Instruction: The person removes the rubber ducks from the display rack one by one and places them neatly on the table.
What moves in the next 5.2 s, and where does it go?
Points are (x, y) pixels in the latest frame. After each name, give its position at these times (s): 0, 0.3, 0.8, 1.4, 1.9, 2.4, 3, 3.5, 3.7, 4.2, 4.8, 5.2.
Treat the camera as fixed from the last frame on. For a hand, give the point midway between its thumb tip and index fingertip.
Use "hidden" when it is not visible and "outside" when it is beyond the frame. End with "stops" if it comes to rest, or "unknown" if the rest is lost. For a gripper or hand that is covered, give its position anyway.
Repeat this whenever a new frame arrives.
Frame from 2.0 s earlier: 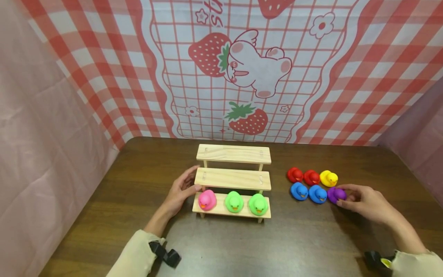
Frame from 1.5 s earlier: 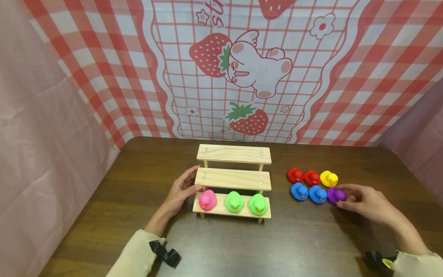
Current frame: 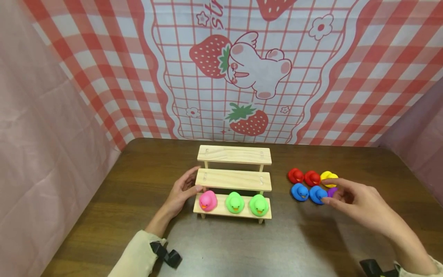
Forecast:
green rubber duck: (259, 205) (259, 205) (259, 205) (259, 205) (259, 205) (259, 205) (259, 206) (262, 203) (266, 201) (282, 199) (295, 203) (302, 207)
right hand: (325, 191) (317, 193) (299, 196) (279, 200) (267, 206) (261, 207) (259, 207) (264, 204) (267, 203) (283, 201) (296, 203) (302, 207)

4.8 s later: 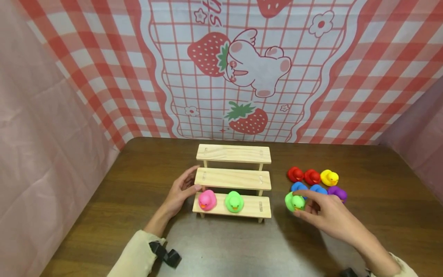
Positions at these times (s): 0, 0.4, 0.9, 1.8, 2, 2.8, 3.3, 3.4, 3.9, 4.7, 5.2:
green rubber duck: (295, 202) (301, 207) stops
right hand: (295, 202) (302, 207) (303, 209) (305, 209) (307, 206) (310, 201) (295, 198) (291, 197) (275, 193) (251, 195) (240, 199)

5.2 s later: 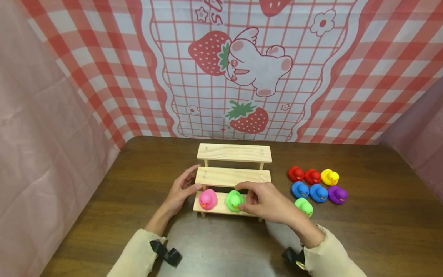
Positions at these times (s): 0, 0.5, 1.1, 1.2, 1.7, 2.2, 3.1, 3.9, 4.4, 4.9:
green rubber duck: (235, 202) (234, 201) (234, 201) (234, 201) (235, 201) (238, 198) (259, 194) (292, 192) (307, 194) (319, 198)
right hand: (241, 199) (236, 201) (235, 203) (235, 203) (236, 203) (239, 202) (262, 196) (295, 195) (309, 196) (321, 199)

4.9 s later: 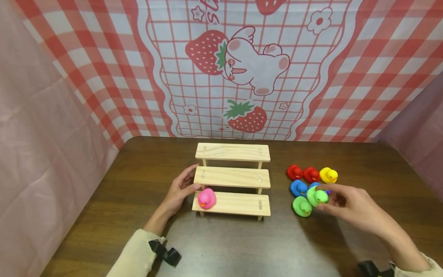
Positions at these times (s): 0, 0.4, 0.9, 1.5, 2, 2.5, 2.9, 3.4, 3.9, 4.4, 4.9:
green rubber duck: (317, 196) (324, 200) (323, 204) (321, 208) stops
right hand: (319, 198) (326, 201) (325, 205) (323, 209) (325, 209) (326, 208) (326, 205) (311, 200) (278, 197) (258, 200) (239, 203)

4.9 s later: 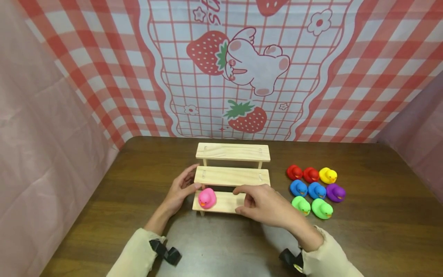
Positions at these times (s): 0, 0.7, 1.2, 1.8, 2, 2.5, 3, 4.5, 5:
pink rubber duck: (207, 199) (207, 199) (207, 198) (206, 198) (206, 198) (208, 198) (217, 198) (262, 195) (284, 193)
right hand: (239, 202) (217, 202) (207, 200) (206, 200) (207, 199) (209, 199) (219, 200) (264, 198) (285, 195)

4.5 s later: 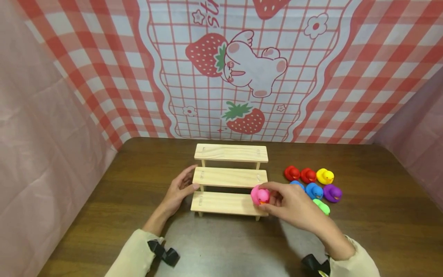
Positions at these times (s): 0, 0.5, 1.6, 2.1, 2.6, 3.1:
pink rubber duck: (260, 195) (282, 193) (332, 195) (344, 201) (342, 207) (339, 210)
right hand: (262, 199) (283, 195) (334, 196) (346, 201) (345, 207) (342, 211)

